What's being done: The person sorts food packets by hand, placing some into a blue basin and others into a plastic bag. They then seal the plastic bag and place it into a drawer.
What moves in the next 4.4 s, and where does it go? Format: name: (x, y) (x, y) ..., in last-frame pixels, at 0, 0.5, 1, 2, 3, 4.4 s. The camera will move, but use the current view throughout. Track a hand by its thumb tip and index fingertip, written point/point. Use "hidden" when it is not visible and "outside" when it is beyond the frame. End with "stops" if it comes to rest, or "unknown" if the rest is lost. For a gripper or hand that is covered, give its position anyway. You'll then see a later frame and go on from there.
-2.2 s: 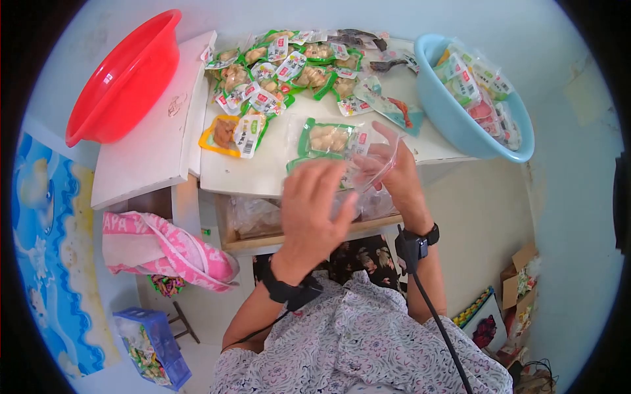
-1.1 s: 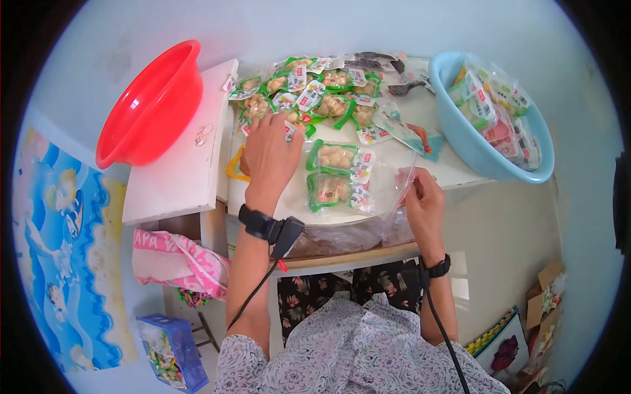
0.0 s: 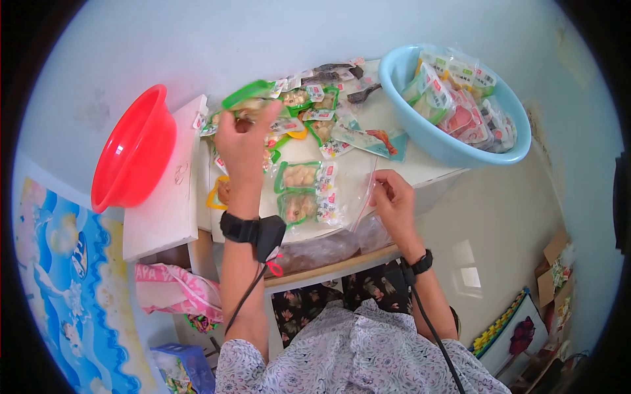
clear zip bag with snack packets: (323, 194) (296, 203) (296, 203) (295, 212) (304, 211) (309, 211)
green snack packet: (256, 106) (347, 194) (413, 202) (302, 209) (286, 209) (286, 210)
green snack packet: (326, 137) (326, 137) (326, 137) (326, 137) (326, 137) (356, 142)
left hand: (270, 107)/(256, 111) (326, 188)/(333, 197) (357, 216)/(346, 200) (361, 239)/(358, 234) (268, 218)/(254, 199) (270, 210)/(261, 196)
right hand: (375, 183)/(372, 180) (366, 206)/(367, 187) (429, 203)/(424, 195) (324, 200)/(326, 204) (348, 223)/(346, 225) (363, 155)/(371, 128)

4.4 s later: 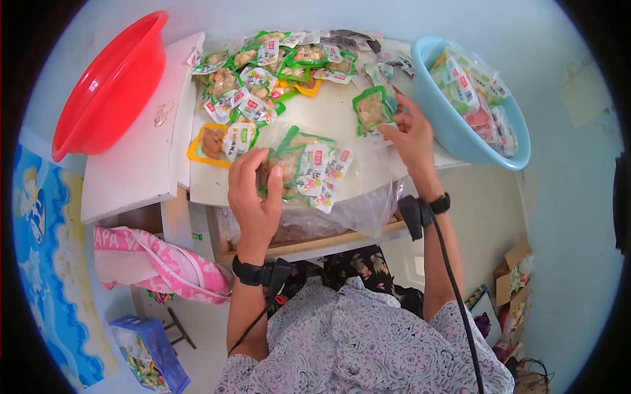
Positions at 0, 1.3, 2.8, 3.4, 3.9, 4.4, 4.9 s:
clear zip bag with snack packets: (325, 175) (354, 183) (350, 186) (336, 181) (347, 184) (327, 163) (324, 152)
green snack packet: (374, 112) (414, 199) (332, 158) (323, 155) (326, 157) (312, 145) hidden
left hand: (275, 169)/(266, 151) (358, 194)/(340, 169) (391, 239)/(402, 225) (320, 214)/(315, 155) (318, 213)/(326, 161) (332, 215)/(307, 159) (336, 181)/(283, 124)
right hand: (380, 127)/(392, 102) (440, 202)/(435, 198) (373, 172)/(364, 167) (338, 191)/(346, 166) (399, 173)/(401, 158) (357, 147)/(347, 109) (358, 128)/(319, 89)

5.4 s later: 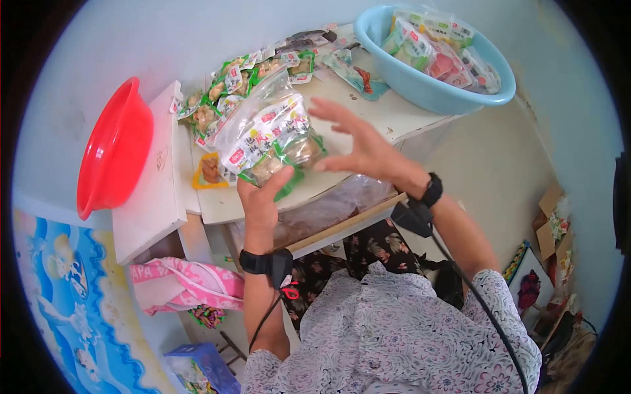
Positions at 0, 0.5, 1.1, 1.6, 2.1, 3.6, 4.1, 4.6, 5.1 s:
clear zip bag with snack packets: (271, 133) (287, 137) (287, 142) (285, 143) (286, 142) (286, 153) (291, 158) stops
left hand: (290, 170)/(268, 142) (300, 181)/(278, 148) (296, 181)/(276, 150) (298, 183)/(281, 149) (297, 181)/(280, 148) (290, 179)/(270, 149) (293, 183)/(274, 151) (294, 181)/(275, 150) (297, 185)/(280, 151)
right hand: (318, 167)/(315, 94) (312, 176)/(296, 127) (316, 175)/(298, 140) (311, 155)/(300, 117) (315, 130)/(298, 100) (306, 132)/(313, 131) (317, 138)/(321, 133) (308, 130)/(312, 113) (301, 129)/(297, 125)

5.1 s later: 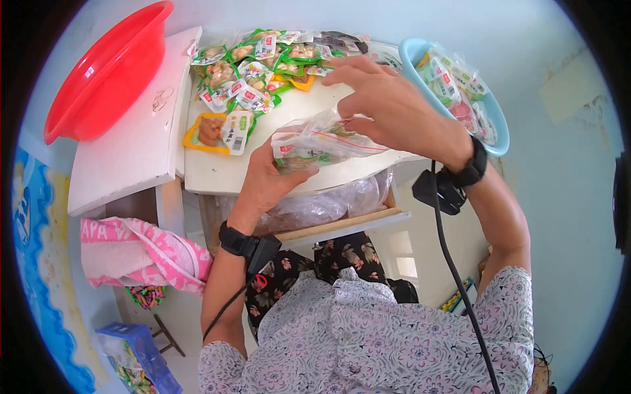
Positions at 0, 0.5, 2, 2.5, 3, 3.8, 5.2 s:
clear zip bag with snack packets: (320, 144) (321, 143) (327, 122) (339, 118) (343, 107) (337, 110) (326, 99)
left hand: (314, 172)/(305, 134) (315, 173)/(306, 138) (316, 169)/(304, 136) (302, 100)/(308, 84) (280, 76)/(278, 48) (298, 67)/(303, 24) (290, 105)/(292, 104)
right hand: (349, 120)/(346, 114) (336, 124)/(331, 117) (414, 104)/(436, 54) (383, 89)/(370, 85) (405, 66)/(389, 63) (395, 63)/(388, 55) (368, 100)/(361, 96)

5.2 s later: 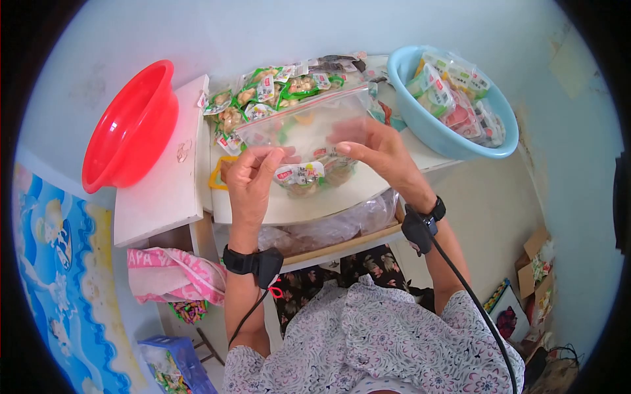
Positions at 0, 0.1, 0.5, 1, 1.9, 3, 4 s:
clear zip bag with snack packets: (308, 143) (310, 144) (314, 161) (322, 172) (306, 174) (439, 82) (436, 91)
left hand: (278, 153)/(282, 151) (277, 153)/(280, 152) (277, 156)/(250, 132) (319, 190)/(297, 136) (317, 197)/(301, 159) (313, 191)/(300, 151) (271, 205)/(271, 190)
right hand: (342, 138)/(340, 132) (343, 137)/(341, 142) (342, 145)/(357, 156) (349, 141)/(360, 139) (336, 181)/(341, 169) (439, 96)/(446, 97) (373, 199)/(368, 188)

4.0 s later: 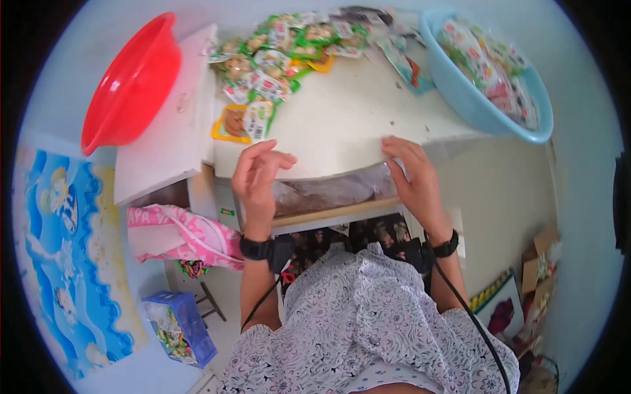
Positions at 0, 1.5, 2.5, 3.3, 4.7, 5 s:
left hand: (275, 160)/(277, 143) (287, 247)/(284, 222) unknown
right hand: (392, 162)/(388, 149) (362, 168)/(356, 160) (245, 279)/(262, 270) (240, 283)/(259, 271) (261, 259)/(272, 271) (248, 278)/(263, 269)

